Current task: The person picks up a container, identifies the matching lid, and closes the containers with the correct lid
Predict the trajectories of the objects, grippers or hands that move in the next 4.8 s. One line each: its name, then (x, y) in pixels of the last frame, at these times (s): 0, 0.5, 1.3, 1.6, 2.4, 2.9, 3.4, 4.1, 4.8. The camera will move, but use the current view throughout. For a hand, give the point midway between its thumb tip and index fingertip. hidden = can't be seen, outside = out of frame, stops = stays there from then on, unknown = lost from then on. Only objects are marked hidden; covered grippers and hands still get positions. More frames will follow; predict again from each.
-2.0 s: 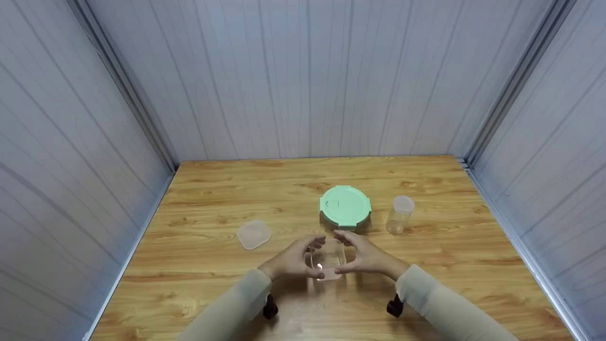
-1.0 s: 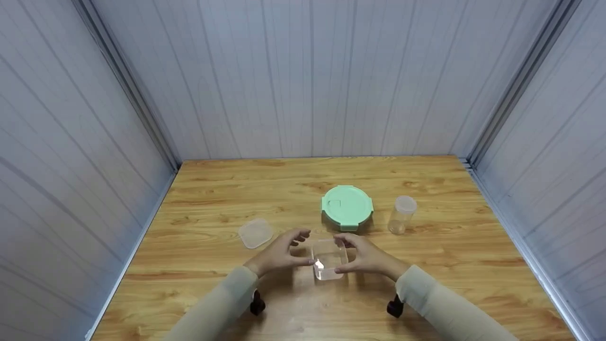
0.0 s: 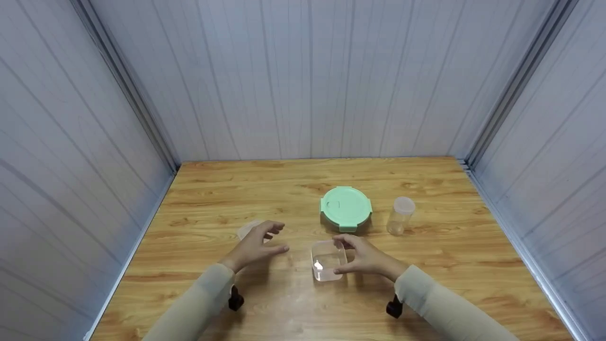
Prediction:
left hand: (284, 234) (272, 230) (256, 224) (254, 223) (251, 224) (252, 228) (252, 231) (253, 229) (247, 224)

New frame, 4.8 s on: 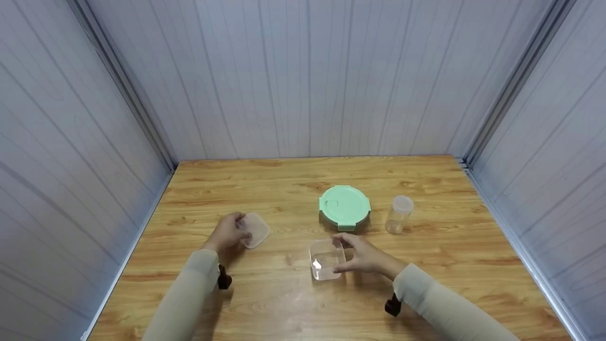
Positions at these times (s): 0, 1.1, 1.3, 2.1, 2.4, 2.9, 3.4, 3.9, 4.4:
translucent square plastic lid: (254, 229) (260, 226) (262, 225) (274, 212) (280, 207) (291, 201) (304, 199) (315, 201) (324, 204)
left hand: (245, 223) (251, 224) (253, 222) (265, 210) (274, 205) (285, 199) (298, 197) (310, 199) (318, 201)
right hand: (329, 252) (329, 251) (329, 251) (332, 230) (334, 217) (337, 202) (338, 193) (334, 192) (330, 198)

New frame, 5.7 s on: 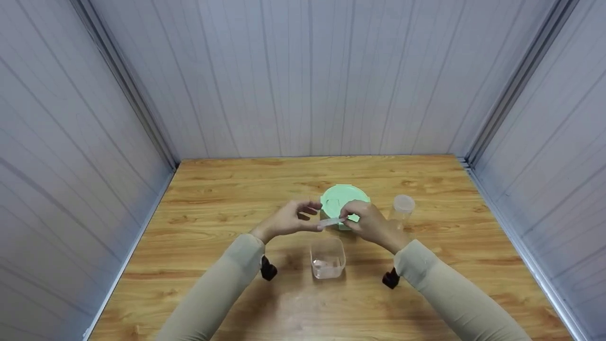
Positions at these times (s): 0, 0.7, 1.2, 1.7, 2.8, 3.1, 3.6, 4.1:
translucent square plastic lid: (331, 222) (329, 225) (327, 221) (327, 223) (328, 239) (328, 244) (327, 250) (329, 251)
left hand: (321, 216) (323, 223) (320, 220) (321, 223) (320, 238) (319, 243) (319, 248) (320, 250)
right hand: (338, 218) (340, 221) (331, 223) (332, 219) (332, 238) (332, 243) (332, 249) (333, 251)

